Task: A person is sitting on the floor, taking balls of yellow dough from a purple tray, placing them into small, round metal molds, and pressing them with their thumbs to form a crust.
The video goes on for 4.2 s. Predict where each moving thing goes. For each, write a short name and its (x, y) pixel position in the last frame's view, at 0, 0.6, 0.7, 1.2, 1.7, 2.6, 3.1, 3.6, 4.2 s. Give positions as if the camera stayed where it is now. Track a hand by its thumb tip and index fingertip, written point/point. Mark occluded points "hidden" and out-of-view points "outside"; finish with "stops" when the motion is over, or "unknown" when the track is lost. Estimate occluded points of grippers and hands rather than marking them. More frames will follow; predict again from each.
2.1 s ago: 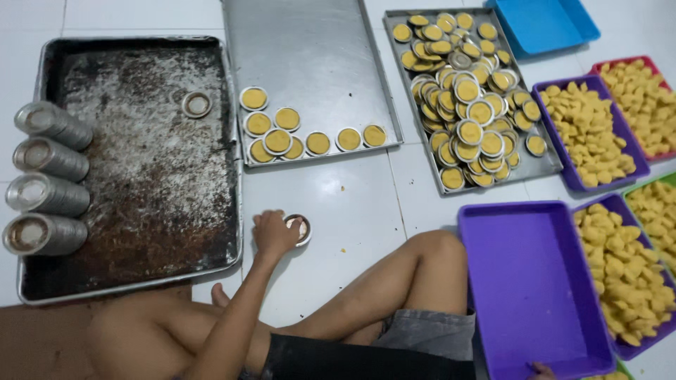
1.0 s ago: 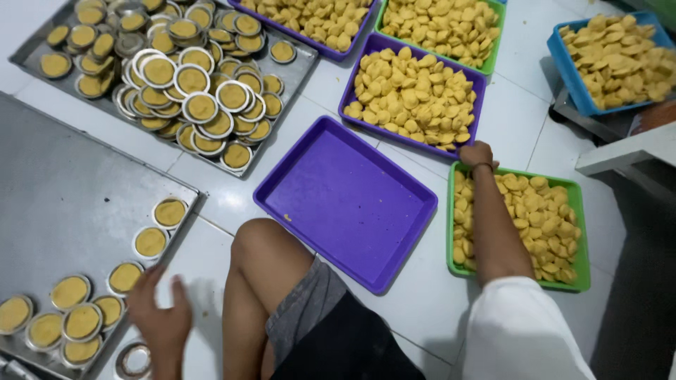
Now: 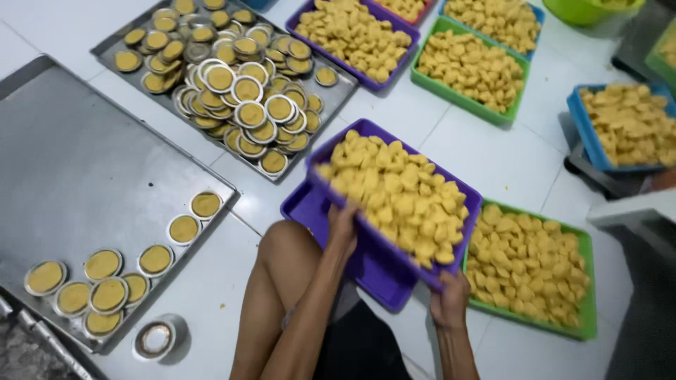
purple tray of dough balls: (394, 201) (291, 256) (305, 262) (421, 203) (464, 154) (438, 132) stops
purple tray of dough balls: (352, 38) (352, 38) (352, 38) (352, 38) (352, 38) (352, 38) (361, 55) (353, 42) (408, 101)
left hand: (361, 210)/(353, 197) (213, 317)/(188, 287) (220, 300)/(199, 281) (342, 251)/(334, 228) (378, 259)/(375, 238) (373, 243)/(367, 227) (373, 241)/(368, 225) (374, 240)/(368, 222) (361, 194)/(372, 192)
right hand: (437, 283)/(442, 269) (393, 304)/(378, 267) (399, 308)/(380, 280) (474, 260)/(471, 223) (503, 192)/(496, 176) (374, 84)/(377, 77) (392, 64)/(401, 60) (391, 53)/(396, 56) (435, 138)/(441, 142)

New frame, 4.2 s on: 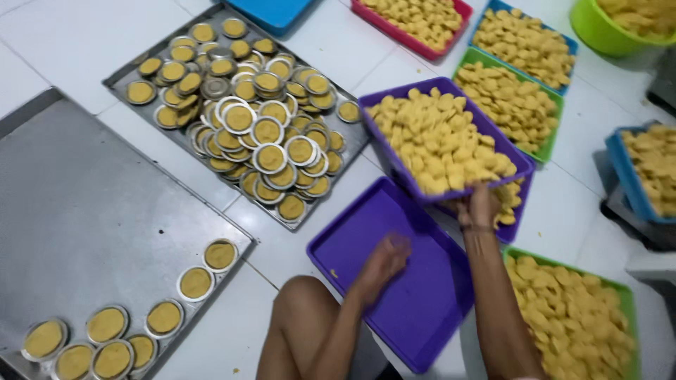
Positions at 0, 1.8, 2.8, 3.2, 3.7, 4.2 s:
purple tray of dough balls: (444, 140) (347, 322) (226, 287) (205, 286) (172, 317) (172, 317)
left hand: (392, 247)/(401, 240) outside outside outside outside outside
right hand: (471, 181)/(477, 185) (432, 330)/(422, 325) (240, 241)/(244, 234) (209, 236)/(231, 234) (166, 355)/(156, 340) outside

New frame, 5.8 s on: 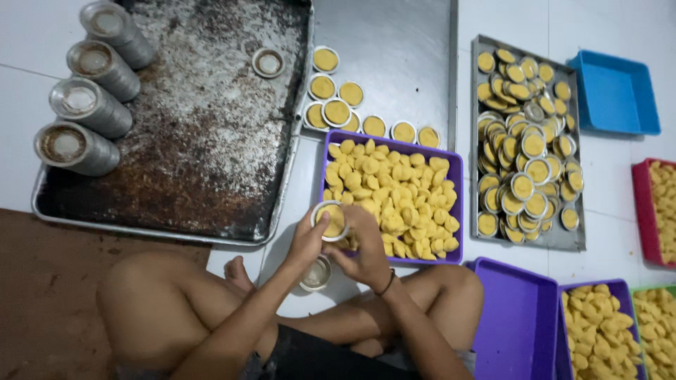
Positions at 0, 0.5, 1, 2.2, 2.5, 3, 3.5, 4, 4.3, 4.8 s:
small round metal mold: (331, 221) (374, 109) stops
small round metal mold: hidden hidden hidden (347, 234) (344, 233) (342, 234) (395, 171) (394, 107) (398, 106) (400, 107)
left hand: (329, 220)/(332, 214) (331, 289)/(338, 250) (324, 277)/(332, 257) (350, 235)/(356, 224) (346, 233)/(352, 223) (351, 240)/(354, 220) (350, 276)/(342, 248) (331, 274)/(334, 257) (333, 294)/(332, 260) (325, 269)/(331, 257)
right hand: (327, 249)/(336, 216) (380, 120)/(379, 104) (384, 144)/(381, 136) (351, 237)/(349, 215) (351, 230)/(346, 235) (351, 227)/(352, 246) (389, 172)/(380, 163) (379, 113)/(388, 123) (369, 108)/(389, 112) (372, 187)/(382, 168)

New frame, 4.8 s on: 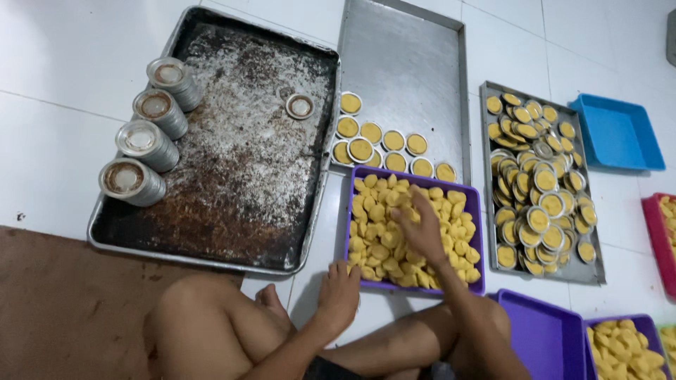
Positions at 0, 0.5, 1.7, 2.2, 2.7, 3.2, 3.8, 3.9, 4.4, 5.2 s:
small round metal mold: hidden (345, 246) (357, 259) (356, 256) (354, 258) (362, 252) (356, 265) (362, 253) (441, 144) (435, 149)
left hand: (350, 295)/(355, 282) (339, 248)/(337, 252) (380, 268)/(380, 249) (375, 257)/(375, 247) (362, 246)/(363, 253) (370, 268)/(365, 248) (362, 249)/(362, 240) (353, 244)/(359, 240) (371, 249)/(373, 243) (359, 258)/(368, 257)
right hand: (398, 214)/(405, 198) (382, 256)/(386, 235) (376, 256)/(372, 243) (369, 263)/(370, 238) (376, 253)/(377, 251) (378, 256)/(388, 252) (381, 271)/(362, 259) (390, 248)/(373, 243) (435, 149)/(437, 148) (365, 273)/(383, 246)

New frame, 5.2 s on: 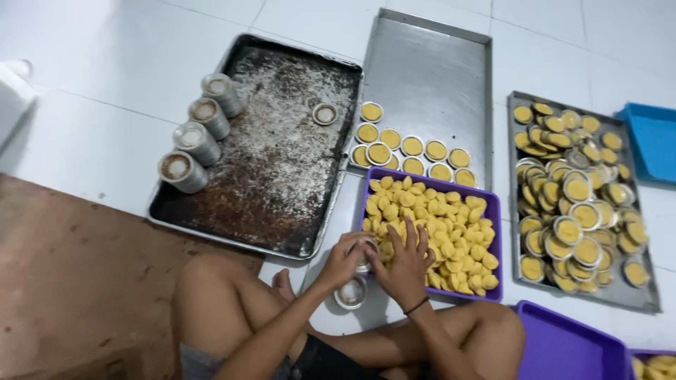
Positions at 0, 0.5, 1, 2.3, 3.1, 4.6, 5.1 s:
empty round metal mold: (362, 252) (388, 254) (399, 253) (446, 241) (434, 274) hidden hidden
metal tray heaped with filled molds: (579, 198) (579, 198) (579, 198) (579, 198) (582, 198) (609, 207) (614, 202)
left hand: (364, 244)/(373, 246) (376, 253)/(372, 232) (321, 229)/(325, 200) (385, 241)/(377, 215) (432, 274)/(431, 271) unknown
right hand: (368, 259)/(388, 236) (394, 253)/(397, 260) (410, 253)/(408, 259) (454, 246)/(453, 246) (536, 281)/(552, 280) (648, 303)/(673, 315) (600, 289)/(598, 292)

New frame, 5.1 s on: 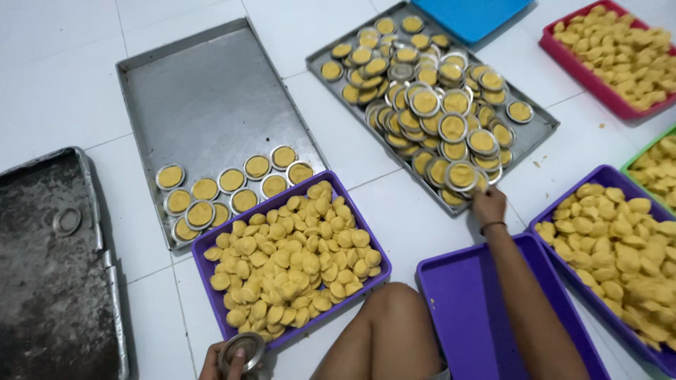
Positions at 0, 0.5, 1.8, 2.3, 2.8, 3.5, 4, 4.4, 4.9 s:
empty round metal mold: hidden hidden (168, 280) (171, 285) (178, 283) (153, 256) (178, 285) (296, 230) (331, 213)
metal tray heaped with filled molds: (431, 103) (425, 93) (374, 67) (319, 48) outside stops
large silver baking tray: (217, 129) (217, 129) (217, 129) (217, 129) (223, 134) (211, 132) (269, 156) (392, 147) (386, 123)
right hand: (474, 190)/(475, 193) (460, 163)/(475, 172) (407, 89)/(443, 80) (341, 55)/(368, 34) unknown

